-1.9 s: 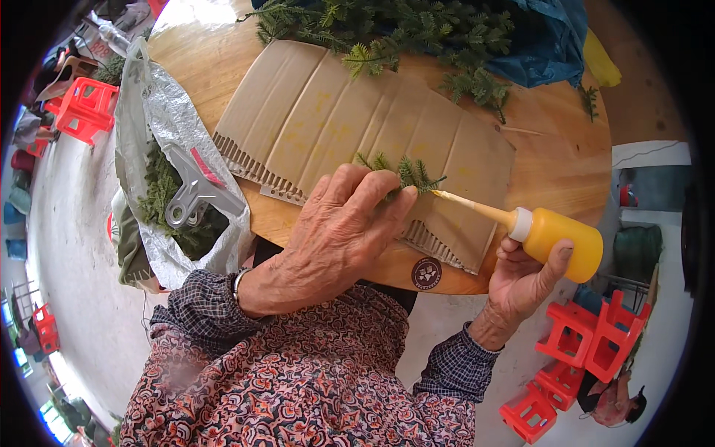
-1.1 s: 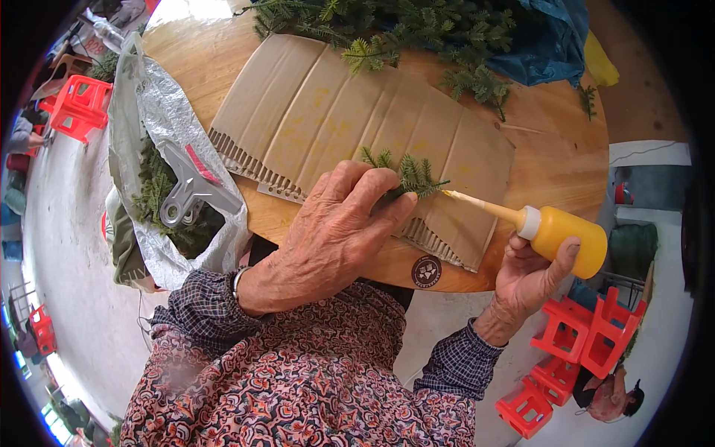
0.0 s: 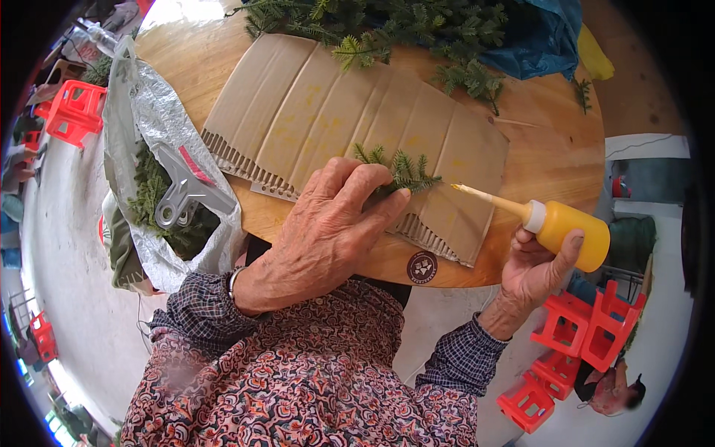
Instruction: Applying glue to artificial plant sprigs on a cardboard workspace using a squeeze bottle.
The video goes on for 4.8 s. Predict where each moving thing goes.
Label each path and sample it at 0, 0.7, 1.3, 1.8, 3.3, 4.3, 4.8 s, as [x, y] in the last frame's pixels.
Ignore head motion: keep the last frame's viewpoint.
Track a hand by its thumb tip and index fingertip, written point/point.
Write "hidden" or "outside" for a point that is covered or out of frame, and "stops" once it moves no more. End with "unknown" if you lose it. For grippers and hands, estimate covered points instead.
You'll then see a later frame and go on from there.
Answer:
yellow squeeze glue bottle: [564, 232] [562, 232] [558, 232] [559, 238] [562, 229] [554, 239] [547, 247]
green artificial fir sprig: [400, 171] [277, 163] hidden hidden hidden hidden hidden
light-tipped artificial fir sprig: [356, 50] [356, 50] [356, 50] [416, 147] [420, 148] [413, 174] [411, 166]
left hand: [381, 220]/[401, 196] [248, 188]/[262, 179] [311, 96]/[317, 85] [361, 136]/[382, 122] [381, 154]/[398, 140] [378, 193]/[405, 164] [375, 203]/[402, 170]
right hand: [581, 238]/[563, 213] [579, 236]/[556, 215] [573, 239]/[552, 217] [579, 245]/[557, 217] [583, 241]/[555, 210] [578, 253]/[553, 218] [567, 260]/[546, 218]

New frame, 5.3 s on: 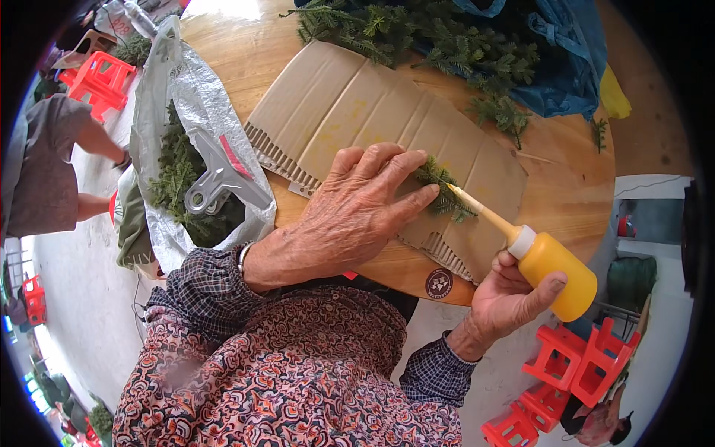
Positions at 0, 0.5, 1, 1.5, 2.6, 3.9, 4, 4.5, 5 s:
yellow squeeze glue bottle: [552, 272] [549, 276] [551, 283] [554, 286] [559, 284] stops
light-tipped artificial fir sprig: [441, 187] [440, 186] [440, 187] [441, 188] [443, 190] [434, 184] [391, 164] hidden hidden
right hand: [565, 282]/[554, 244] [561, 283]/[552, 249] [567, 288]/[550, 260] [565, 292]/[555, 259] [572, 292]/[563, 265] [577, 287]/[561, 257] [579, 285]/[563, 258] [577, 287]/[564, 266] [572, 288]/[563, 268]

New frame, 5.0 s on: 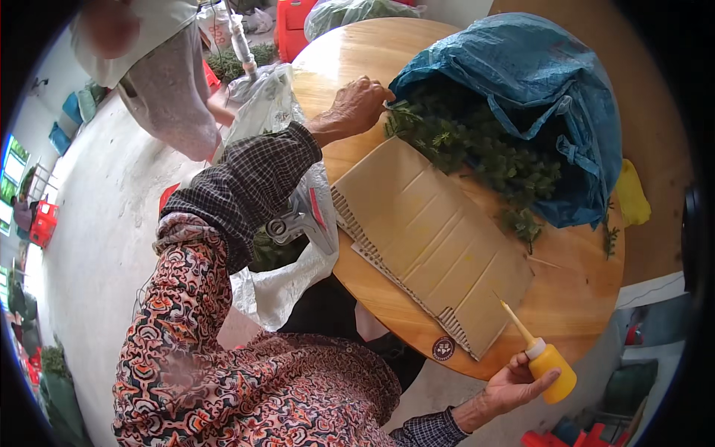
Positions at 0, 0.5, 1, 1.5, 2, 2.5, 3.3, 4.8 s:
yellow squeeze glue bottle: [550, 369] [549, 369] [549, 374] [550, 375] [550, 374] [550, 375] [524, 336] [528, 346]
green artificial fir sprig: [403, 115] [407, 113] [444, 249] [442, 264] [415, 250] [425, 259] stops
left hand: [384, 103]/[389, 101] [393, 125]/[393, 103] [415, 304]/[428, 283] [431, 279]/[445, 251] [411, 278]/[410, 250] [419, 282]/[422, 256] [406, 284]/[417, 260] [403, 283]/[416, 259]
right hand: [558, 370]/[554, 356] [560, 374]/[552, 357] [561, 379]/[551, 358] [559, 383]/[555, 358] [562, 380]/[557, 356] [562, 382]/[555, 358] [533, 341]/[527, 311] [536, 347]/[531, 324]

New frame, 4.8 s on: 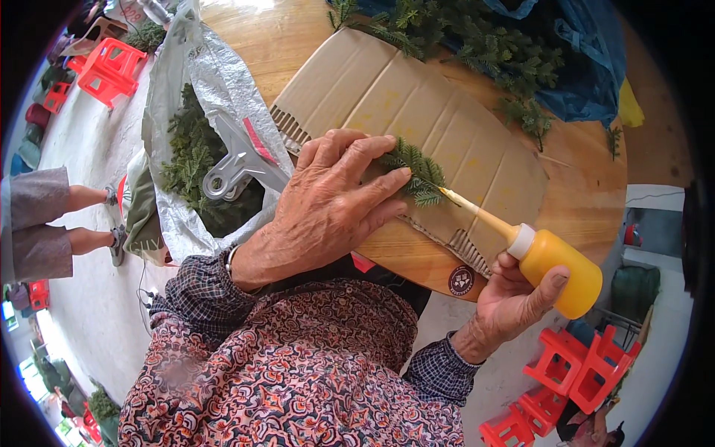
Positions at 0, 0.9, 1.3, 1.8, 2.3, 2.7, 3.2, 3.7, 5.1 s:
yellow squeeze glue bottle: [555, 269] [557, 277] [559, 281] [558, 284] [577, 271] [575, 263] [571, 262] [570, 263] [557, 246]
bushy artificial fir sprig: [342, 12] [342, 12] [342, 12] [342, 12] [342, 12] [342, 12] [342, 12] outside [426, 166]
right hand: [566, 275]/[554, 239] [569, 283]/[558, 249] [571, 287]/[560, 255] [571, 290]/[557, 260] [583, 292]/[576, 254] [583, 279]/[576, 244] [579, 274]/[566, 247] [576, 274]/[564, 244] [556, 253]/[559, 217]

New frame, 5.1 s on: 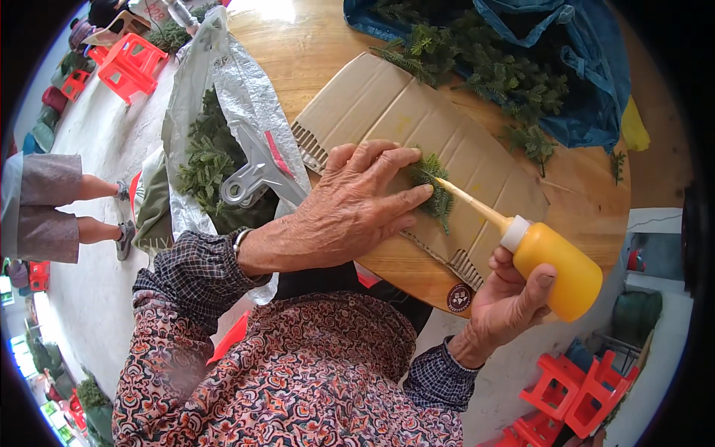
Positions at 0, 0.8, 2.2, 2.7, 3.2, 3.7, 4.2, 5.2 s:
yellow squeeze glue bottle: [553, 267] [555, 279] [539, 313] [545, 319] [544, 312] [542, 321] [538, 329] [535, 340]
right hand: [551, 273]/[557, 240] [548, 278]/[563, 249] [532, 308]/[553, 281] [540, 317]/[559, 288] [538, 310]/[559, 278] [536, 319]/[557, 289] [535, 332]/[556, 300] [534, 342]/[543, 310]

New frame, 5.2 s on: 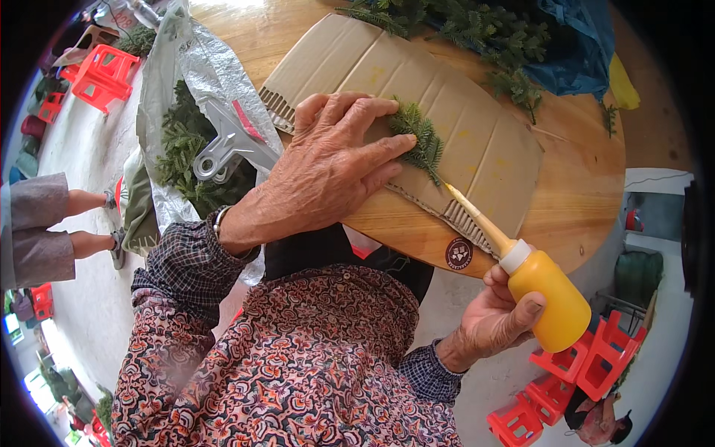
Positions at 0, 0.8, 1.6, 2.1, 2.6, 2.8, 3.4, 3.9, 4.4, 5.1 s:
yellow squeeze glue bottle: [545, 296] [558, 298] [572, 263] [572, 267] [576, 272] [577, 270] [577, 271] [570, 279] [572, 285] [563, 278]
green artificial fir sprig: hidden hidden hidden hidden hidden [509, 86] [455, 157] [464, 159] [463, 167] [461, 161]
right hand: [545, 297]/[549, 264] [564, 306]/[563, 272] [574, 262]/[576, 242] [577, 264]/[579, 245] [582, 272]/[578, 251] [585, 273]/[580, 250] [588, 280]/[579, 247] [581, 297]/[573, 253] [581, 298]/[575, 265] [572, 292]/[565, 249]

